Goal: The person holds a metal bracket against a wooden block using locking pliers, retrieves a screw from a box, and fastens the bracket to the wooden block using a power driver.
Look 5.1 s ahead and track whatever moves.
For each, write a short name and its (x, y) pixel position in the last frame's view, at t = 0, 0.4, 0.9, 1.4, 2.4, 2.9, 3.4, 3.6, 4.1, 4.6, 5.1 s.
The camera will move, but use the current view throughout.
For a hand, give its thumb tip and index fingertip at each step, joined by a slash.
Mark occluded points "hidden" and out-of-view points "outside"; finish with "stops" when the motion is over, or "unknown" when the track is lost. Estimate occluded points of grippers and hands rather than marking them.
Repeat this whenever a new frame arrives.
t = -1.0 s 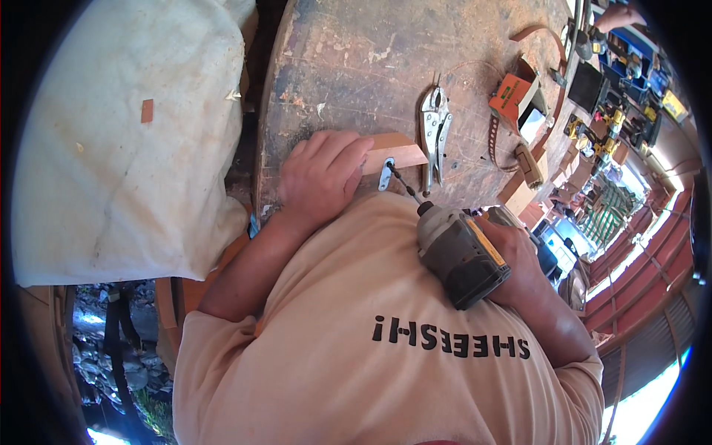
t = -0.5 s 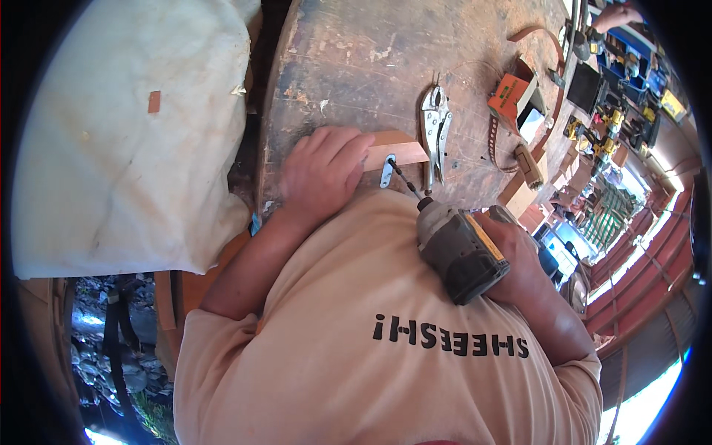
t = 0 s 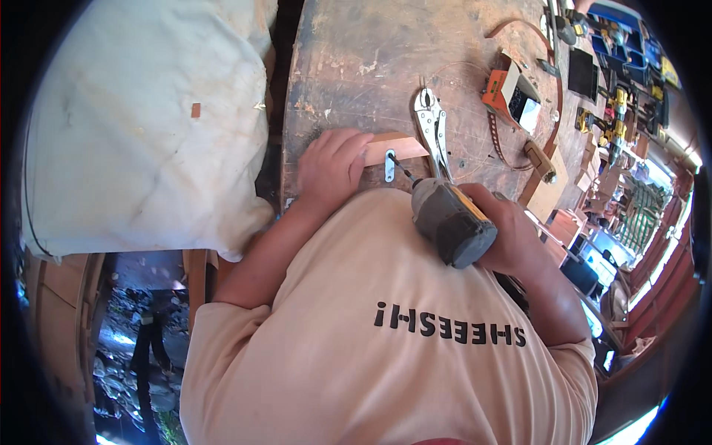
grey and yellow cordless impact driver: (451, 220) (462, 227) (486, 237) (490, 253) (529, 216) (529, 220) (523, 213) stops
small flat metal bracket: (389, 166) (389, 166) (389, 166) (391, 167) (380, 156) (371, 150) (347, 116) (359, 95) (382, 105) stops
silver locking pliers: (432, 129) (432, 129) (432, 129) (432, 129) (432, 129) (432, 129) (432, 129) (432, 129) (430, 128) (454, 139) (436, 126)
mitred reddish wooden block: (382, 148) (388, 166) (389, 173) (417, 187) (420, 168) (420, 174) (420, 174) (420, 174) (403, 153) (406, 163) (369, 156)
left hand: (360, 148)/(368, 135) (359, 141)/(365, 131) (359, 138)/(363, 128) (386, 147)/(397, 125) (381, 171)/(390, 124) (379, 146)/(388, 122) (360, 111)/(364, 93) (372, 99)/(370, 68) (364, 151)/(374, 116) (412, 150)/(414, 145) (423, 145)/(417, 144)
right hand: (457, 236)/(461, 189) (450, 231)/(459, 186) (457, 229)/(465, 210) (454, 237)/(475, 193) (496, 185)/(506, 179) (507, 189)/(506, 185) (489, 191)/(500, 185) (472, 199)/(484, 198) (427, 161)/(445, 143) (440, 174)/(449, 147) (416, 180)/(422, 153)

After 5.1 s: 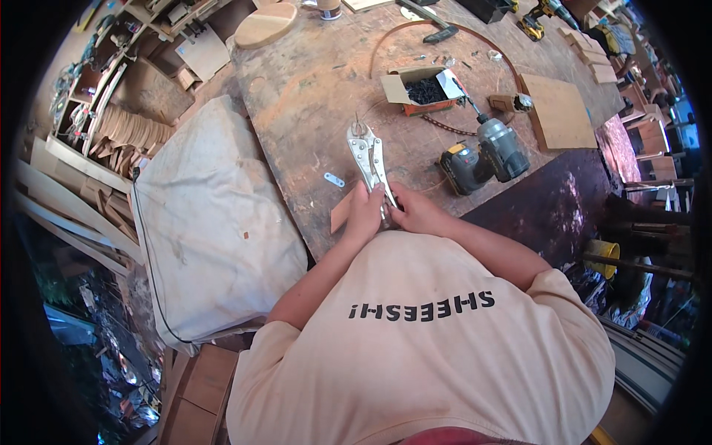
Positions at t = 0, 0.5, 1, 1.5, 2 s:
silver locking pliers: (369, 165) (366, 160) (370, 161) (370, 175) (363, 192)
left hand: (381, 181)/(382, 184) (384, 183)/(379, 178) (361, 150)/(376, 160) (378, 175)/(381, 180) (388, 196)/(384, 205)
right hand: (390, 207)/(382, 187) (389, 209)/(384, 190) (413, 195)/(408, 172) (428, 218)/(427, 189) (449, 252)/(445, 232)

